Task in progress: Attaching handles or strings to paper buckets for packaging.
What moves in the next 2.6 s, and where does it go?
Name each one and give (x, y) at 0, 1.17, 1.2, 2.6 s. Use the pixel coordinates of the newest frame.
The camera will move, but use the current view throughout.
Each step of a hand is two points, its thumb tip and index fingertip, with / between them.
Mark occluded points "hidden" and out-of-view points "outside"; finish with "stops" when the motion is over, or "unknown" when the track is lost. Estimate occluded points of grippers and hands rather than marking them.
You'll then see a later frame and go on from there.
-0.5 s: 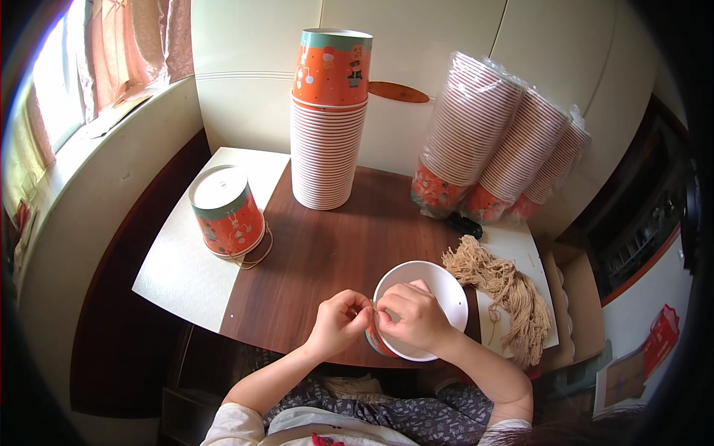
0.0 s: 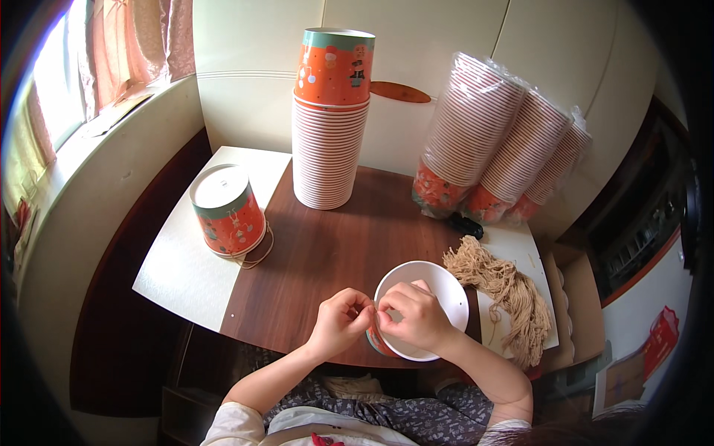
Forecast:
short piece of tan string: (374, 309) (371, 301) (371, 301) (354, 315)
left hand: (371, 308)/(368, 307) (366, 304)/(370, 310) (366, 303)/(370, 309) (354, 282)/(353, 288)
right hand: (384, 312)/(387, 310) (383, 305)/(384, 300) (382, 306)/(383, 300) (371, 309)/(372, 302)

